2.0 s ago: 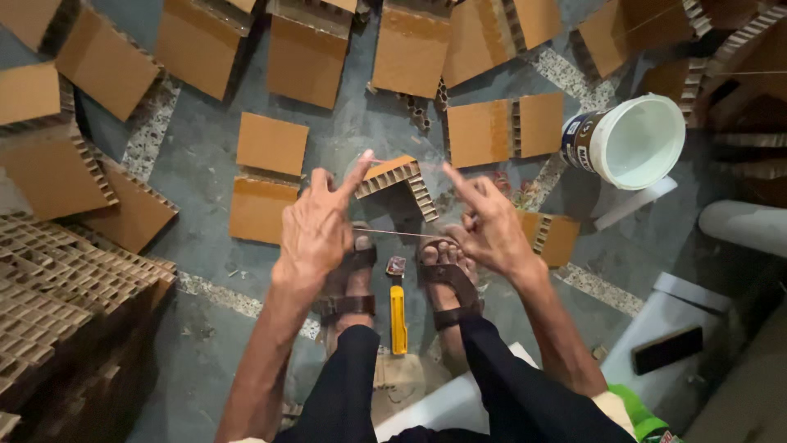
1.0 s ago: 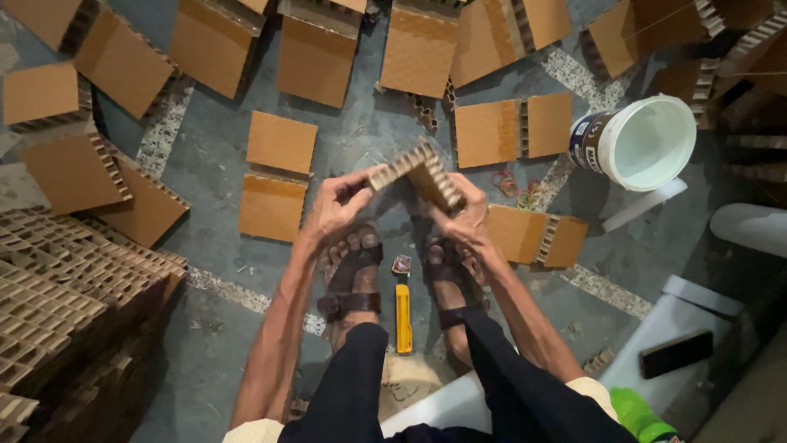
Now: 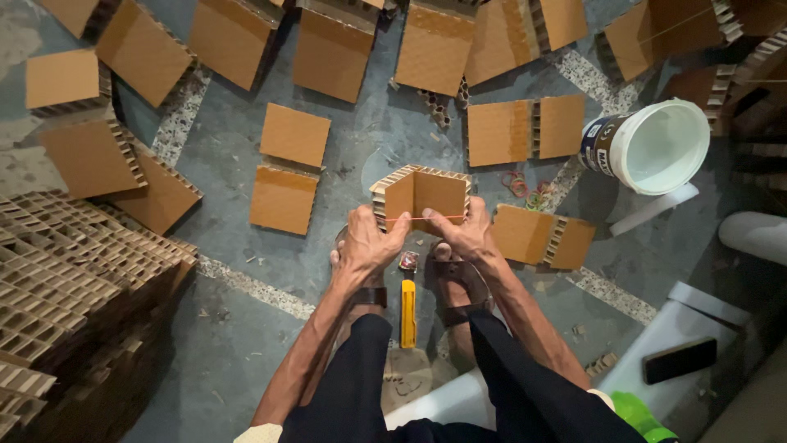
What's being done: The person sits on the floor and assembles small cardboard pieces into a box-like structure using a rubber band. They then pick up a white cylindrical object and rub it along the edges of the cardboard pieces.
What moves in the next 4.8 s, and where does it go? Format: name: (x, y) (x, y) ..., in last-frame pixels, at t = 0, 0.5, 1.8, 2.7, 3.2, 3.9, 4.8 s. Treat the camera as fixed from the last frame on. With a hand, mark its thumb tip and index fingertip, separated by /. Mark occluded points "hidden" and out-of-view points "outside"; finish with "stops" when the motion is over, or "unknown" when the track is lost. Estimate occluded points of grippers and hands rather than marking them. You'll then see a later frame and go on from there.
folded honeycomb cardboard piece: (421, 198) (428, 200) (418, 163) hidden hidden hidden hidden
folded honeycomb cardboard piece: (289, 169) (289, 169) (283, 172) (405, 206) (408, 179) stops
left hand: (406, 216)/(390, 222) (410, 215)/(399, 212) (295, 219)/(240, 203) (358, 258)/(354, 216) (384, 192)/(384, 164) (415, 190)/(389, 168) (412, 194)/(387, 170)
right hand: (429, 214)/(433, 210) (437, 230)/(437, 207) (444, 180)/(454, 186) (497, 183)/(508, 105) (416, 221)/(422, 191) (438, 173)/(416, 165) (525, 185)/(528, 180)

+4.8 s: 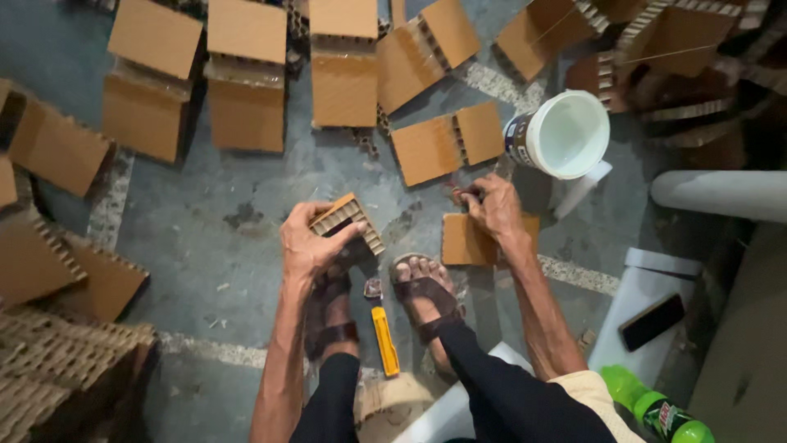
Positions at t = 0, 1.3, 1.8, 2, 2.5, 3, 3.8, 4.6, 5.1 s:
folded honeycomb cardboard piece: (348, 218) (341, 221) (341, 221) (343, 223) (363, 217) (365, 219) (507, 61) (485, 47) (465, 34)
folded honeycomb cardboard piece: (344, 55) (344, 55) (344, 55) (344, 55) (344, 55) (344, 55) (344, 55) (331, 55) (329, 184)
pink-orange rubber band: hidden (376, 251) (345, 268) (352, 259) (370, 239) (370, 242) hidden hidden hidden
left hand: (359, 227)/(332, 209) (362, 263)/(360, 253) (298, 260)/(307, 200) (305, 252)/(316, 207) (349, 237)/(343, 229) (353, 243)/(347, 239) (349, 244)/(321, 216) (358, 235)/(340, 215) (325, 223)/(311, 190)
right hand: (467, 195)/(469, 191) (408, 243)/(407, 245) (389, 265)/(373, 190) (379, 257)/(358, 196) (380, 239)/(382, 226) (380, 232)/(390, 233) (646, 85)/(588, 67) (338, 115)/(374, 102) (368, 256)/(378, 228)

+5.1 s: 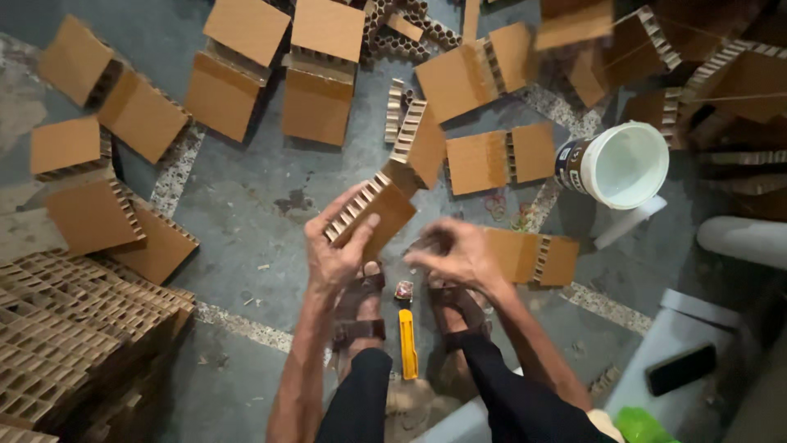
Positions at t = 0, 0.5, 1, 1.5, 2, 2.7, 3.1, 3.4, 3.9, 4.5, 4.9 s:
folded honeycomb cardboard piece: (393, 182) (393, 214) (400, 222) (401, 218) (399, 224) (398, 223) (399, 222) (399, 222) (399, 222) (415, 225) (418, 223)
yellow-green rubber band: hidden hidden hidden hidden hidden (506, 220) (464, 243) (430, 262) (393, 273) (415, 244) (416, 239)
left hand: (376, 219)/(368, 186) (380, 224)/(380, 202) (406, 228)/(379, 210) (408, 223)/(379, 207) (406, 228)/(373, 205) (407, 227)/(372, 202) (419, 249)/(374, 208) (424, 267)/(419, 261) (345, 258)/(367, 202) (405, 244)/(390, 224) (402, 241)/(392, 223)
right hand: (409, 258)/(421, 232) (423, 239)/(426, 218) (409, 234)/(415, 202) (434, 222)/(418, 206) (492, 210)/(492, 203) (514, 220)/(517, 215) (472, 250)/(471, 245) (450, 262)/(454, 256) (436, 270)/(431, 201) (420, 254)/(429, 239) (423, 241)/(427, 249)

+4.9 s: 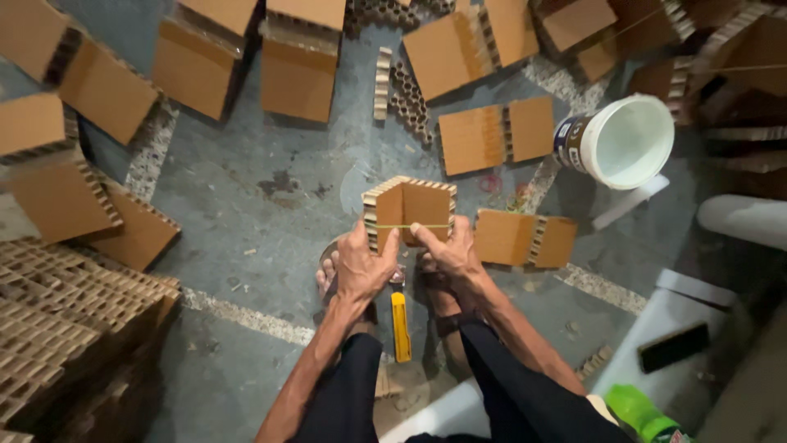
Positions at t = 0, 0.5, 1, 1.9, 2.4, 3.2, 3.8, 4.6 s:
folded honeycomb cardboard piece: (409, 210) (428, 203) hidden hidden hidden hidden hidden hidden
folded honeycomb cardboard piece: (300, 52) (300, 52) (300, 52) (356, 186) (368, 200) (371, 198) (374, 202) (361, 205)
yellow-green rubber band: (408, 226) (438, 195) hidden hidden hidden hidden hidden hidden
left hand: (394, 229)/(383, 211) (375, 219)/(337, 170) (320, 107)/(273, 79) (338, 208)/(340, 179) (384, 210)/(362, 186) (378, 202)/(357, 183) (384, 206)/(364, 186) (406, 244)/(394, 219)
right hand: (416, 228)/(421, 235) (455, 212)/(466, 212) (473, 171)/(472, 147) (398, 206)/(400, 193) (392, 218)/(390, 185) (400, 200)/(401, 153) (494, 186)/(497, 180) (420, 246)/(416, 238)

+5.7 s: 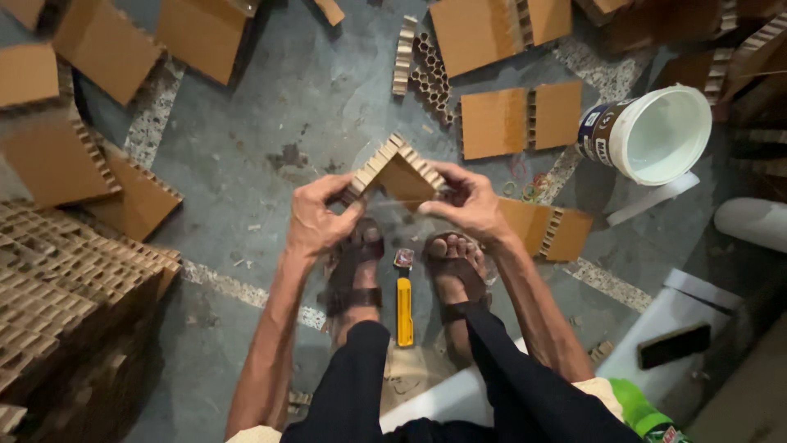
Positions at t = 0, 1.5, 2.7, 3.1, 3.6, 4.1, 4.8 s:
folded honeycomb cardboard piece: (397, 172) (461, 172) hidden hidden hidden hidden hidden
folded honeycomb cardboard piece: (521, 119) (521, 119) (485, 225) (418, 186) (408, 187) (408, 186) (414, 191)
orange-red rubber band: (393, 204) (471, 162) hidden hidden hidden hidden hidden
left hand: (362, 196)/(356, 173) (409, 241)/(396, 187) (430, 256)/(383, 147) (387, 195)/(380, 183) (416, 200)/(386, 158) (416, 191)/(392, 164) (419, 196)/(426, 162)
right hand: (424, 211)/(423, 167) (499, 182)/(503, 187) (516, 248)/(509, 206) (437, 212)/(432, 178) (435, 226)/(423, 169) (433, 183)/(411, 165) (526, 165)/(528, 166)

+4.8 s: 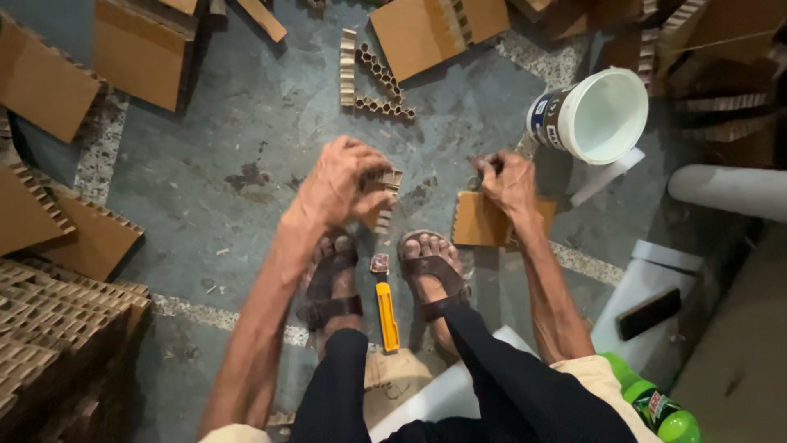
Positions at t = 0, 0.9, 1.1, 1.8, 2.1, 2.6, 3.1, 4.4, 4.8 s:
folded honeycomb cardboard piece: (379, 197) (358, 151) (358, 151) (361, 153) (361, 152) (373, 160) (373, 163) hidden hidden
folded honeycomb cardboard piece: (145, 46) (145, 46) (145, 46) (145, 46) (145, 46) (145, 46) (145, 46) (323, 141) (352, 174)
pink rubber band: hidden (386, 189) (396, 203) (357, 196) (351, 197) (386, 177) (373, 182) hidden hidden
left hand: (384, 201)/(388, 167) (393, 199)/(371, 160) (371, 210)/(370, 201) (325, 179)/(334, 136) (305, 181)/(331, 142) (357, 179)/(347, 170) (360, 184)/(353, 186) (293, 162)/(291, 159) (337, 181)/(336, 164)
right hand: (485, 162)/(488, 162) (402, 193)/(405, 192) (429, 194)/(427, 191) (387, 198)/(380, 123) (382, 199)/(380, 131) (385, 188)/(393, 158) (384, 179)/(389, 175) (386, 162)/(392, 108) (371, 204)/(374, 166)

